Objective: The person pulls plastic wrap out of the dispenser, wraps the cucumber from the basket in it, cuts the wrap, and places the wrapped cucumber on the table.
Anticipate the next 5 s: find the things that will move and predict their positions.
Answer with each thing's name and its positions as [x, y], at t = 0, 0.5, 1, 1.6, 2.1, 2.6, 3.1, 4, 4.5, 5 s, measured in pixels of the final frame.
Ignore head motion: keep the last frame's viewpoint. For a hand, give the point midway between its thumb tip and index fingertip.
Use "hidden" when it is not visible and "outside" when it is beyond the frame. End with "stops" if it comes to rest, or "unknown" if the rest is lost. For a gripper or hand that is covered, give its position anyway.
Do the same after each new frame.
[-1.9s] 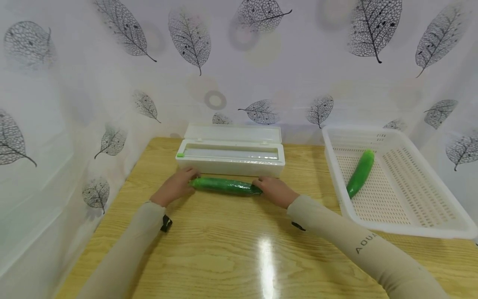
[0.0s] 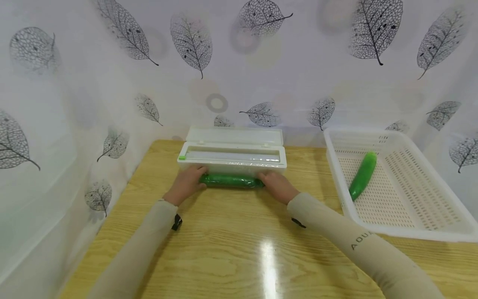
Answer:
left hand: [207, 180] [205, 182] [203, 182] [197, 183] [196, 182] [181, 161] [189, 161] [185, 160] [187, 162] [188, 162]
right hand: [260, 182] [260, 182] [259, 184] [259, 184] [259, 184] [236, 169] [193, 157] [181, 162] [184, 157] [208, 161]

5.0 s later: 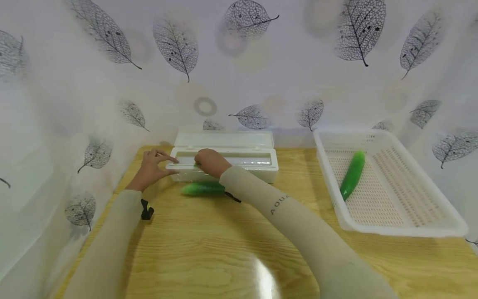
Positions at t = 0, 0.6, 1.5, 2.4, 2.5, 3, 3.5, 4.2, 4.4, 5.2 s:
green cucumber: [220, 189] [220, 189] [220, 189] [220, 189] [220, 189] [220, 189] [220, 199] [222, 219] [228, 230] [233, 229]
clear plastic wrap sheet: [218, 185] [218, 185] [218, 185] [218, 185] [218, 185] [218, 185] [221, 189] [220, 205] [226, 212] [240, 214]
green slide cutter: hidden [224, 164] [263, 165] [268, 165] [268, 165] [271, 165] stops
left hand: [177, 168] [177, 168] [176, 167] [176, 167] [176, 167] [177, 167] [176, 166] [177, 189] [176, 198] [229, 227]
right hand: [197, 166] [225, 168] [261, 167] [267, 168] [268, 168] [267, 165] [233, 193] [240, 213] [246, 222] [250, 219]

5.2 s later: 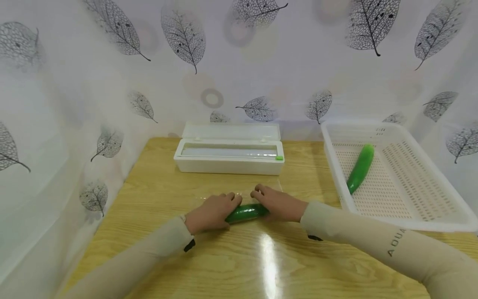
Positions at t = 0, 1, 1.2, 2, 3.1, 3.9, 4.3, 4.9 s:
green cucumber: [238, 215] [237, 212] [238, 213] [239, 211] [240, 205] [241, 202] stops
left hand: [235, 217] [232, 214] [232, 214] [230, 216] [234, 207] stops
right hand: [255, 210] [261, 208] [262, 211] [263, 209] [268, 204] [269, 198] stops

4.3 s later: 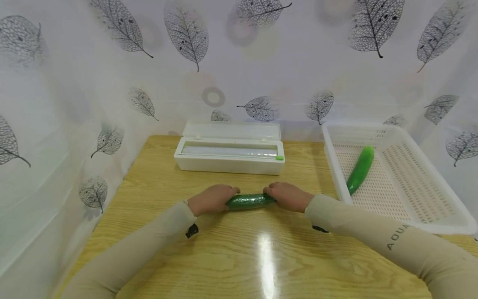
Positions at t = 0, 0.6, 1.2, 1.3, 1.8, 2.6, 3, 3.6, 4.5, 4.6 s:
right hand: [270, 198] [272, 199] [273, 199] [273, 200] [273, 201] [276, 198] [280, 197] [280, 194] [280, 199] [279, 198]

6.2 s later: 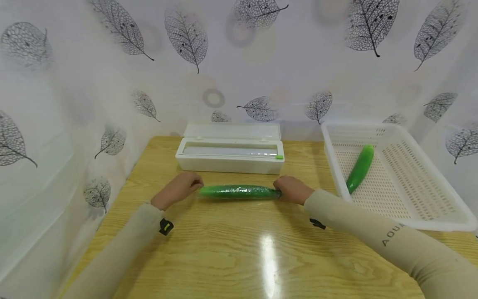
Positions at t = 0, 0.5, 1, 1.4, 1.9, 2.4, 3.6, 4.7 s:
left hand: [202, 187] [205, 185] [203, 195] [203, 197] [206, 193] [206, 193] [227, 190] [228, 193]
right hand: [279, 197] [280, 196] [277, 194] [250, 191] [251, 189] [251, 190] [251, 189] [269, 184]

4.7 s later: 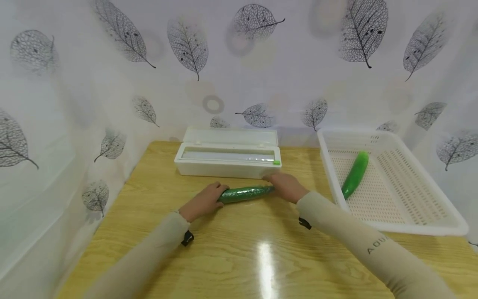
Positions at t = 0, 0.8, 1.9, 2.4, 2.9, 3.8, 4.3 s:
green cucumber: [235, 195] [172, 198] [145, 183] [144, 182] stops
clear plastic wrap sheet: [241, 194] [177, 196] [148, 179] stops
left hand: [226, 197] [156, 209] [136, 197] [138, 195] unknown
right hand: [266, 188] [272, 174] [275, 167] [275, 168] [272, 161] [257, 166] [256, 163]

